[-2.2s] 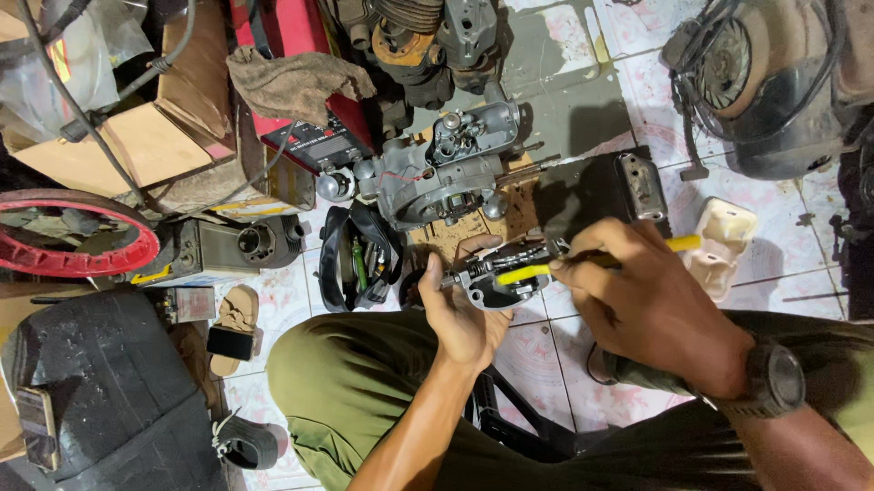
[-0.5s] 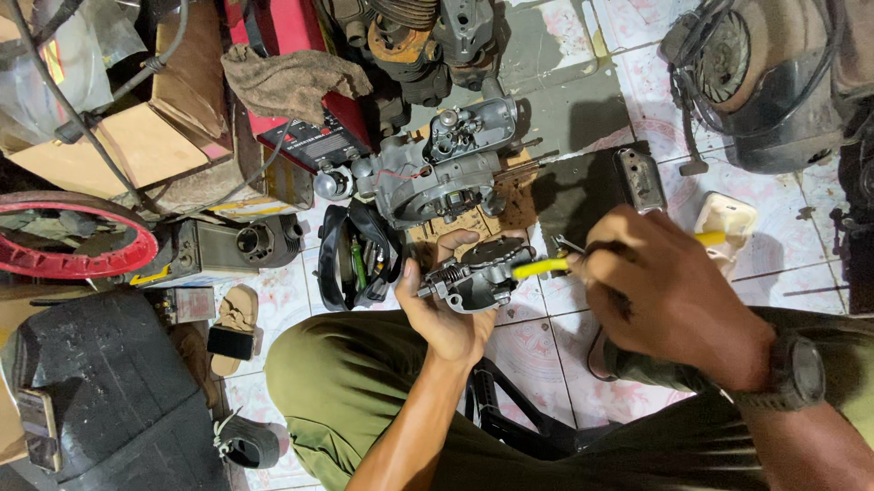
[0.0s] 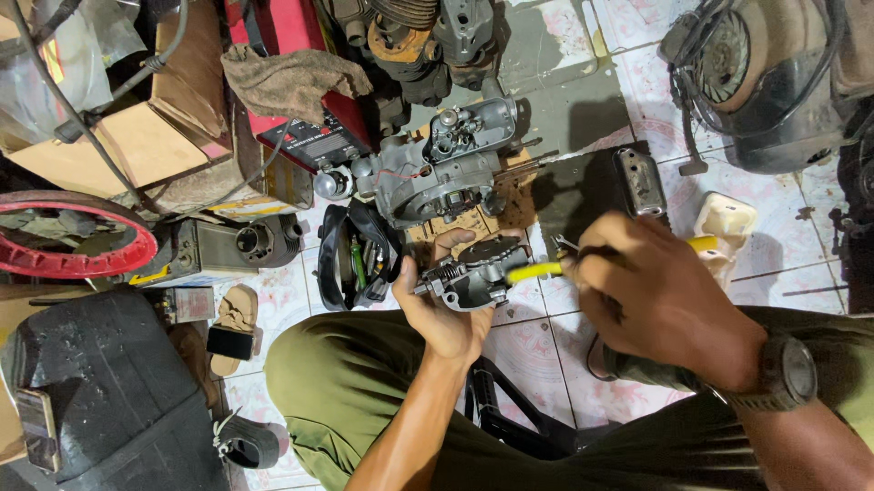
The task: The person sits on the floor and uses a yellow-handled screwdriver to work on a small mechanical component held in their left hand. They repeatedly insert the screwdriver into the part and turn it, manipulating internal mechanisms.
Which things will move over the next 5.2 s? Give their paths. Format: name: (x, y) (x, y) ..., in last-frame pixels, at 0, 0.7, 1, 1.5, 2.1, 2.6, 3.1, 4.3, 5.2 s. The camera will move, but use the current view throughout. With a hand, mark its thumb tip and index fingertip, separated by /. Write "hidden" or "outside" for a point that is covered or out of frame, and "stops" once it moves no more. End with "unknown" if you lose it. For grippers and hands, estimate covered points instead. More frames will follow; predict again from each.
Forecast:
yellow-handled tool: (548, 269) (544, 279) (547, 262) (546, 263) (539, 274) (532, 278) (530, 277) (521, 291) (525, 273)
small grey metal gear selector housing: (475, 276) (476, 277) (474, 276) (471, 275) (469, 275) (468, 277) (465, 277) (458, 274) (456, 274)
left hand: (409, 259)/(470, 239) (409, 258)/(471, 240) (408, 257)/(470, 242) (407, 257)/(469, 241) (406, 260)/(468, 242) (402, 265)/(462, 243) (402, 265)/(461, 243) (393, 267)/(452, 240) (386, 268)/(443, 238)
right hand: (575, 274)/(590, 276) (575, 278)/(585, 281) (576, 278)/(583, 279) (574, 274)/(582, 280) (572, 281)/(575, 285) (563, 293)/(570, 293) (561, 295)/(570, 296) (546, 316)/(557, 318) (547, 316)/(554, 316)

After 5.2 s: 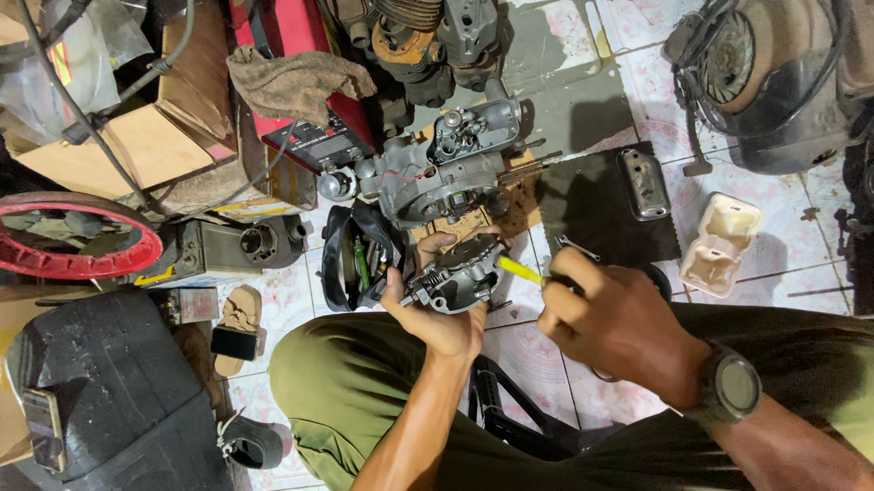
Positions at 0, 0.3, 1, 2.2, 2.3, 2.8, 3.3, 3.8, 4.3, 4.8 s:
yellow-handled tool: (530, 274) (527, 278) (529, 275) (519, 288) (527, 275) (526, 279) (524, 282) (520, 283) (540, 269) (535, 273)
right hand: (552, 317)/(558, 318) (551, 312)/(557, 316) (548, 319)/(555, 318) (547, 325)/(553, 321) (550, 319)/(558, 317) (552, 317)/(555, 317) (553, 310)/(562, 317) (553, 298)/(568, 311) (569, 276)/(583, 292) (562, 286)/(570, 286)

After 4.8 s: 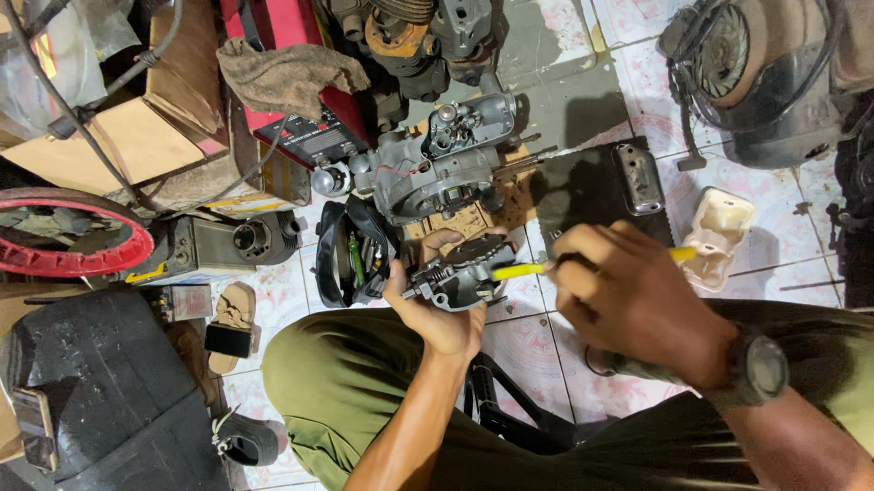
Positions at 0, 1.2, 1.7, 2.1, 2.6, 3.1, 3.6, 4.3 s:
yellow-handled tool: (531, 269) (548, 261) (541, 268) (548, 258) (546, 261) (534, 269) (540, 269) (558, 262)
left hand: (399, 263)/(457, 242) (403, 259)/(462, 239) (403, 258)/(463, 238) (402, 259)/(462, 238) (409, 258)/(466, 239) (411, 257)/(464, 238) (405, 251)/(466, 235) (408, 242)/(473, 232)
right hand: (559, 281)/(566, 282) (570, 276)/(579, 277) (567, 272)/(570, 276) (572, 270)/(575, 271) (568, 271)/(572, 272) (565, 274)/(566, 275) (568, 278)/(572, 273) (589, 275)/(582, 274)

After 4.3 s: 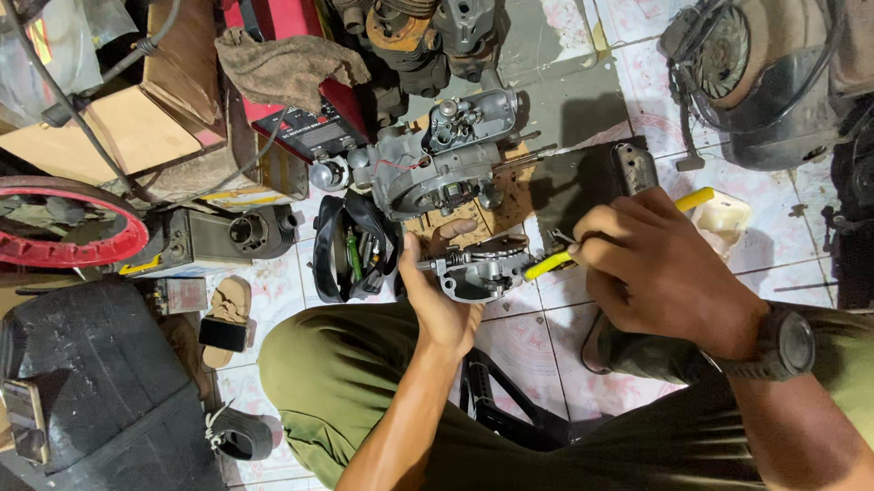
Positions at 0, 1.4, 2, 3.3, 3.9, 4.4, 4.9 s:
yellow-handled tool: (559, 259) (543, 281) (551, 267) (547, 273) (551, 283) (543, 287) (543, 275)
small grey metal gear selector housing: (481, 270) (486, 270) (483, 270) (491, 266) (500, 273) (495, 276) (495, 266)
left hand: (408, 237)/(473, 228) (411, 238)/(474, 230) (409, 238)/(473, 229) (430, 243)/(470, 222) (446, 259)/(478, 249) (433, 263)/(471, 245) (433, 259)/(476, 244)
right hand: (589, 272)/(583, 271) (573, 283)/(568, 285) (578, 276)/(577, 278) (576, 274)/(574, 277) (576, 276)/(570, 276) (568, 280)/(574, 287) (565, 274)/(568, 274)

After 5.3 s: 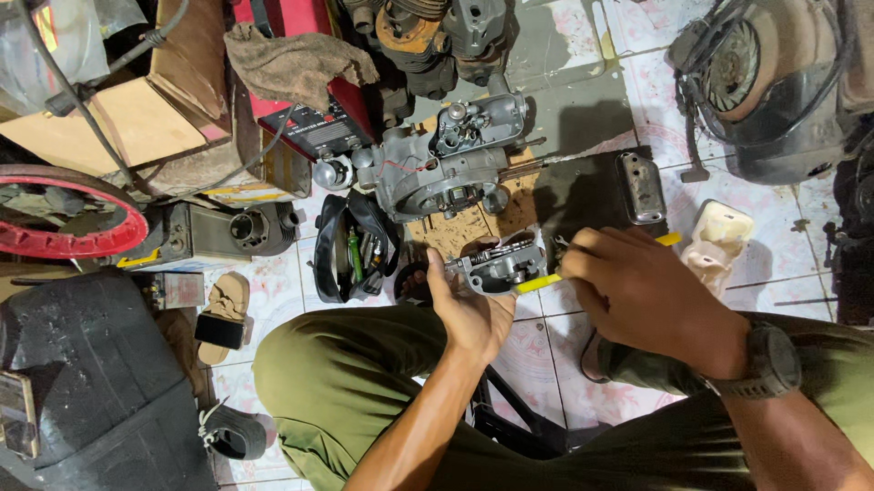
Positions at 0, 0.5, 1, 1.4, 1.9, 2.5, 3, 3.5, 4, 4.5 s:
yellow-handled tool: (549, 280) (546, 279) (533, 289) (534, 288) (532, 286) (530, 288) (514, 297) (520, 295) (502, 299) (513, 298)
small grey metal gear selector housing: (504, 265) (497, 265) (499, 264) (501, 264) (490, 261) (487, 258) (489, 260) (484, 259) stops
left hand: (431, 253)/(475, 225) (432, 254)/(468, 231) (433, 251)/(478, 230) (436, 251)/(485, 231) (427, 253)/(477, 233) (425, 254)/(471, 230) (427, 256)/(474, 231) (419, 258)/(466, 230) (415, 262)/(465, 226) (414, 266)/(460, 225)
right hand: (574, 278)/(578, 284) (569, 285)/(577, 287) (562, 288)/(566, 291) (562, 290)/(570, 293) (556, 289)/(565, 293) (556, 294)/(561, 299) (541, 300)/(546, 306) (544, 301)/(555, 309) (530, 309)/(544, 327) (542, 308)/(553, 325)

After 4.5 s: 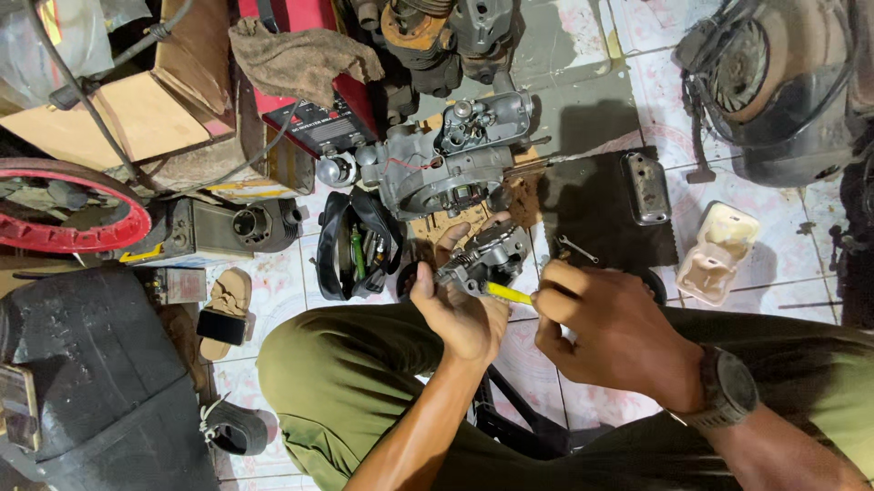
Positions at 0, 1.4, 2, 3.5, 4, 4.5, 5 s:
yellow-handled tool: (520, 297) (503, 302) (505, 297) (513, 300) (509, 302) (505, 298) (516, 300)
right hand: (550, 307)/(561, 325) (530, 314)/(543, 333) (537, 314)/(547, 327) (541, 312)/(553, 325) (538, 316)/(549, 330) (537, 316)/(549, 332) (543, 307)/(557, 323)

